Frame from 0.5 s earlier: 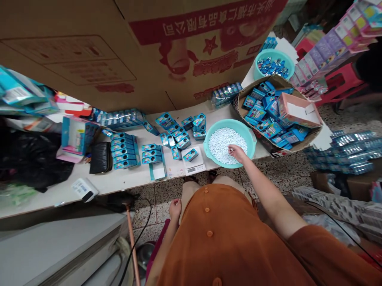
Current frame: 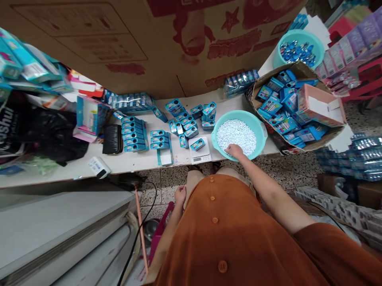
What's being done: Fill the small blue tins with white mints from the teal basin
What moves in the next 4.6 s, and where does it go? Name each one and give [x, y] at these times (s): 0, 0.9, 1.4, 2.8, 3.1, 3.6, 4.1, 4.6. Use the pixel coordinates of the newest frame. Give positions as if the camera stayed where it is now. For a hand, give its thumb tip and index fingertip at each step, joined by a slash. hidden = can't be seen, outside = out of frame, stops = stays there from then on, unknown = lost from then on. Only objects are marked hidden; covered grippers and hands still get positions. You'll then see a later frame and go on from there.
right hand: [226, 150]/[228, 152] [229, 145]/[232, 148] [229, 145]/[230, 148] [238, 147]/[238, 148] [239, 149]/[239, 149] [236, 147]/[236, 148] [229, 145]/[230, 146] [229, 145]/[230, 147]

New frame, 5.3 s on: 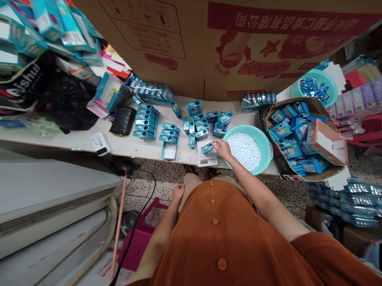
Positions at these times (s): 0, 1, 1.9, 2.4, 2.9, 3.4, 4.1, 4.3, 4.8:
small blue tin: [207, 148] [207, 148] [210, 146] [186, 160] [165, 145] stops
small blue tin: [192, 141] [192, 141] [192, 141] [192, 141] [192, 141] [192, 141] [192, 141] [191, 140] [198, 151]
left hand: [183, 185]/[185, 186] [184, 181]/[185, 180] [213, 150]/[211, 142] [186, 165]/[188, 157] [165, 150]/[169, 143] [168, 148]/[171, 139] [194, 145]/[186, 137] [194, 143]/[189, 141] [199, 154]/[195, 150]
right hand: [212, 144]/[211, 143] [243, 153]/[243, 161] [240, 161]/[240, 167] [239, 161]/[238, 167] stops

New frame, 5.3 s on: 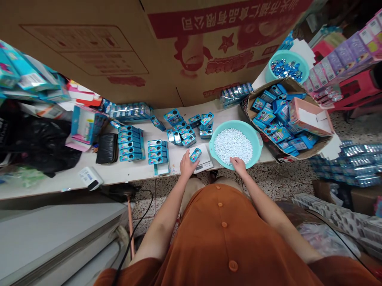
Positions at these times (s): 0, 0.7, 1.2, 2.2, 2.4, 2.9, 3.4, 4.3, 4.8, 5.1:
small blue tin: [195, 155] [195, 154] [195, 154] [208, 149] [216, 146] [216, 149] [215, 147] [216, 151] [214, 150] [218, 152]
left hand: [197, 161]/[189, 151] [186, 186]/[183, 185] [187, 182]/[185, 179] [207, 153]/[206, 146] [217, 151]/[215, 143] [218, 153]/[216, 145] [218, 152]/[215, 145] [219, 155]/[217, 148] [219, 155]/[217, 148] [222, 157]/[218, 151]

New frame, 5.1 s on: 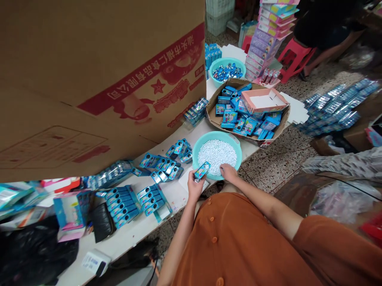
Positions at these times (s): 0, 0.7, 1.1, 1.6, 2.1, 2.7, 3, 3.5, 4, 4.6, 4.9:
small blue tin: [202, 171] [180, 180] [177, 187] [186, 182] stops
left hand: [205, 176]/[200, 171] [185, 181]/[176, 181] [180, 188]/[173, 189] [189, 184]/[183, 182] [189, 185]/[183, 182] [190, 206]/[181, 205] [192, 209]/[185, 207] [192, 206]/[187, 205] [192, 213]/[187, 212] [193, 220]/[191, 219] [191, 220]/[189, 220]
right hand: [222, 169]/[220, 169] [222, 169]/[221, 169] [221, 168]/[221, 169] [221, 169]/[221, 169] [221, 168]/[221, 169] [221, 168]/[221, 169] [221, 169]/[221, 169] [221, 169]/[221, 169] [214, 170]/[214, 165] stops

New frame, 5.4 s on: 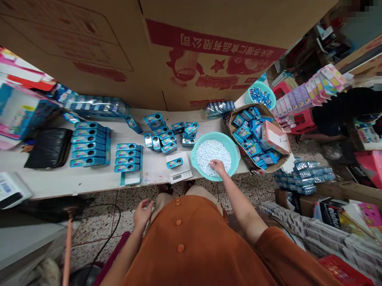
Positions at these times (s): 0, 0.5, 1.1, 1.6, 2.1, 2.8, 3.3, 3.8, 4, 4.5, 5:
left hand: [153, 201]/[150, 201] [153, 203]/[151, 202] [148, 207]/[147, 206] [144, 209]/[144, 208] stops
right hand: [210, 164]/[210, 163] [210, 161]/[210, 160] [183, 159]/[182, 159] [182, 160]/[181, 160] [182, 160]/[180, 159] stops

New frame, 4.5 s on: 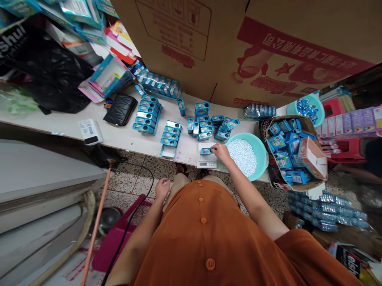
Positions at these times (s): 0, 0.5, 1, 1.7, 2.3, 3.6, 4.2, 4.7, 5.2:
small blue tin: [206, 151] [206, 151] [206, 151] [206, 151] [206, 151] [226, 152] [232, 158] [230, 157] [204, 151]
right hand: [212, 150]/[210, 148] [213, 149]/[210, 148] [214, 150]/[210, 149] [212, 151]/[210, 148] [230, 152]/[228, 152] [242, 168]/[240, 166] stops

